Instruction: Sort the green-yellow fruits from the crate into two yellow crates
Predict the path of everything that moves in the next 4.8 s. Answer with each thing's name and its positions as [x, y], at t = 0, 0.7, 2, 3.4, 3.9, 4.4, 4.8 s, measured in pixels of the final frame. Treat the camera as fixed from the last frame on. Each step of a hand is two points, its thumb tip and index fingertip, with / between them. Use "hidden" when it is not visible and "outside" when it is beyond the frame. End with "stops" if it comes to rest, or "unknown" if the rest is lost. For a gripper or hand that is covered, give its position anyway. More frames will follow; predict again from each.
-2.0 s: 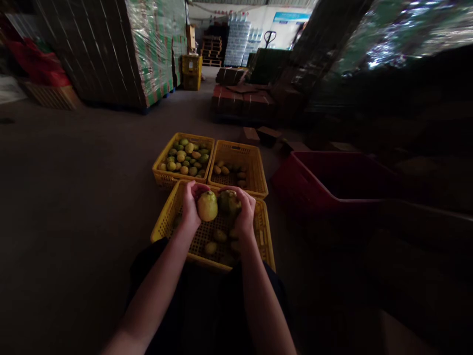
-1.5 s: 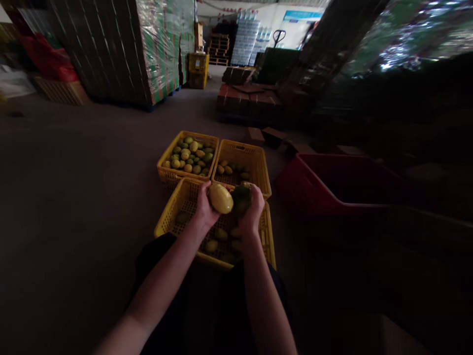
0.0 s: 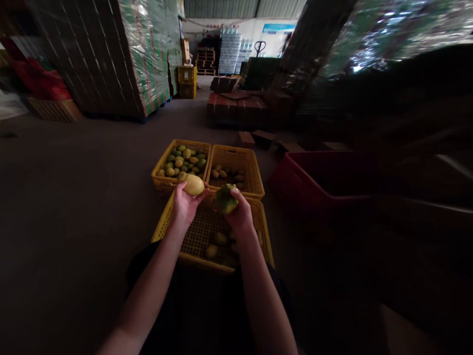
smooth yellow fruit: [192, 184] [210, 192] [211, 191] [210, 210] [208, 209] [207, 204] [206, 200]
dark green-yellow fruit: [226, 199] [234, 195] [251, 197] [230, 211] [228, 213] [222, 210] [231, 202]
left hand: [186, 180]/[190, 177] [221, 199]/[212, 185] [209, 187]/[206, 184] [202, 192]/[214, 200] [203, 194]/[209, 201] unknown
right hand: [231, 189]/[227, 188] [225, 200]/[233, 186] [241, 195]/[254, 194] [242, 203]/[233, 200] [237, 205]/[229, 202] [232, 201]/[226, 200] [233, 194]/[232, 193]

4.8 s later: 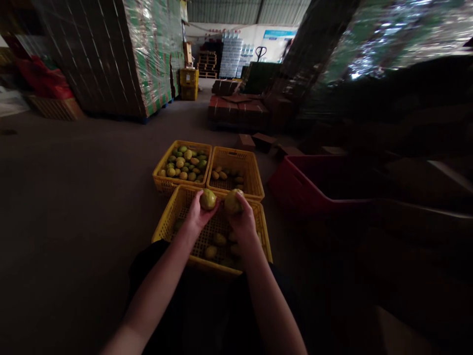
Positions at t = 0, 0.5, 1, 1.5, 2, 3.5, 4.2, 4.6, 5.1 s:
smooth yellow fruit: [208, 200] [204, 194] [208, 186] [211, 188] [211, 191] [205, 193] [209, 202] [203, 205] [194, 175]
dark green-yellow fruit: [233, 202] [230, 205] [236, 190] [234, 190] [234, 191] [228, 196] [240, 201] [240, 206] [242, 206]
left hand: [203, 191]/[210, 192] [193, 186]/[209, 192] [217, 195]/[202, 180] [212, 196]/[206, 180] [204, 193]/[203, 185] [200, 187]/[206, 183] [205, 185]/[211, 191] [202, 198]/[207, 202] [190, 167]/[191, 174]
right hand: [234, 194]/[234, 193] [236, 195]/[231, 197] [226, 198]/[241, 182] [228, 201]/[239, 183] [243, 194]/[240, 187] [236, 188]/[230, 189] [243, 196]/[234, 191] [247, 191]/[244, 198] [245, 192]/[245, 197]

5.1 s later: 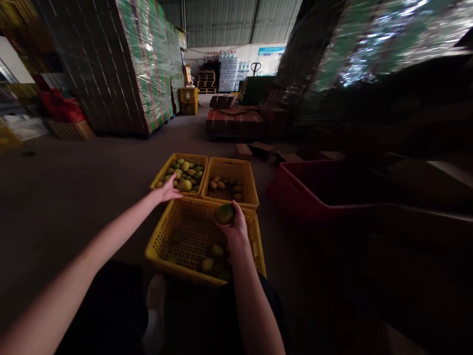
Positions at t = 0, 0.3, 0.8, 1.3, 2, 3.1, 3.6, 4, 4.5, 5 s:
dark green-yellow fruit: [225, 214] [223, 215] [201, 252] hidden hidden [212, 312] stops
yellow plastic crate: [206, 242] [206, 242] [206, 242] [204, 242] [203, 249] [198, 275] [195, 274] [195, 269] [199, 269] [194, 272]
bumpy yellow fruit: [217, 250] [217, 250] [217, 250] [217, 250] [217, 250] [217, 250] [217, 250] [217, 250] [207, 278] [230, 254]
left hand: [179, 178]/[182, 185] [179, 218]/[178, 222] [174, 239]/[174, 234] [178, 241]/[177, 235] [171, 280]/[174, 264] [159, 291]/[159, 293] [154, 288]/[163, 279] [183, 321]/[184, 303] [196, 349]/[201, 323] [175, 265]/[175, 257]
right hand: [231, 201]/[230, 205] [227, 203]/[228, 207] [191, 244]/[196, 238] [224, 212]/[218, 211] [201, 279]/[200, 275] [198, 338]/[196, 326] [223, 301]/[222, 299] [208, 281]/[207, 275] [202, 277]/[205, 273] [222, 261]/[232, 248]

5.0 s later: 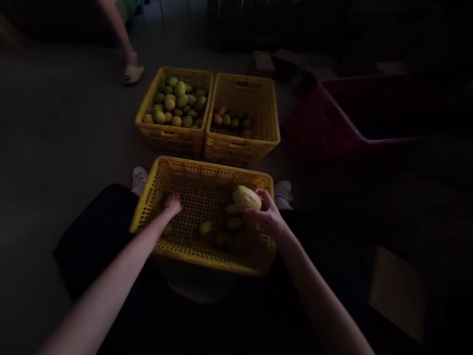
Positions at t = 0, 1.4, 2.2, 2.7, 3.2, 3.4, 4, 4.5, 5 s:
bumpy yellow fruit: [246, 199] [280, 198] [227, 194] [236, 200] [256, 202] [249, 201] [229, 196] [233, 206] [230, 209]
round green-yellow fruit: hidden [218, 213] [202, 188] [211, 182] [221, 209] [212, 194] [196, 190] [209, 202] [206, 203]
left hand: [182, 207]/[181, 200] [220, 200]/[220, 205] [202, 170]/[211, 181] [210, 180]/[211, 180] [238, 232]/[227, 192] [220, 187]/[215, 178] [186, 163]/[195, 172] [205, 180]/[218, 191] [205, 181]/[215, 193]
right hand: [241, 210]/[251, 194] [279, 190]/[273, 190] [212, 203]/[219, 189] [225, 198]/[230, 189] [237, 211]/[247, 188] [232, 206]/[243, 187] [221, 191]/[222, 179] [245, 185]/[226, 193] [238, 189]/[223, 196]

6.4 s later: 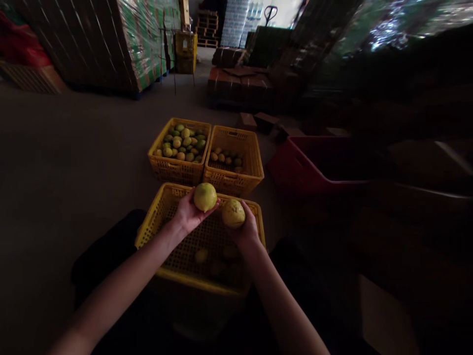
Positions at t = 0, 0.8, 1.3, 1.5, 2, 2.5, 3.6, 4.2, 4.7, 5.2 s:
bumpy yellow fruit: [233, 213] [235, 214] [234, 227] [235, 225] [234, 226] [230, 214] hidden [204, 210] [204, 215] [201, 210]
round green-yellow fruit: [205, 197] [202, 203] [204, 220] [204, 221] [204, 219] [200, 204] [204, 221] [227, 217] [229, 226] [233, 219]
left hand: [196, 188]/[206, 187] [198, 184]/[213, 186] [211, 204]/[217, 213] [211, 205]/[218, 216] [209, 202]/[216, 212] [201, 186]/[210, 188] unknown
right hand: [239, 200]/[232, 204] [248, 198]/[232, 198] [242, 213]/[228, 213] [243, 212]/[228, 212] [241, 211]/[227, 213] [245, 201]/[225, 196] [192, 230]/[203, 205] [210, 221]/[223, 203] [214, 225]/[225, 212] unknown

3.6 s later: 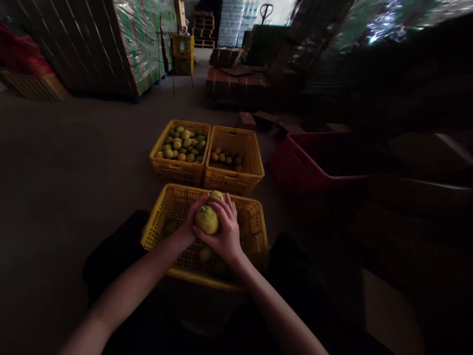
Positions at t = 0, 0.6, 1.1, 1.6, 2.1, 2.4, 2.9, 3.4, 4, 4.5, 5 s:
bumpy yellow fruit: hidden [206, 208] [207, 213] [203, 209] [195, 198] [193, 190] [207, 189] [197, 189] [197, 198] [199, 206] [203, 203]
round green-yellow fruit: [207, 219] [229, 215] [231, 223] [235, 216] [238, 211] [243, 210] [240, 202] [239, 204] [244, 216] [241, 228] [234, 211]
right hand: [195, 228]/[205, 203] [212, 219]/[225, 201] [216, 223]/[226, 210] unknown

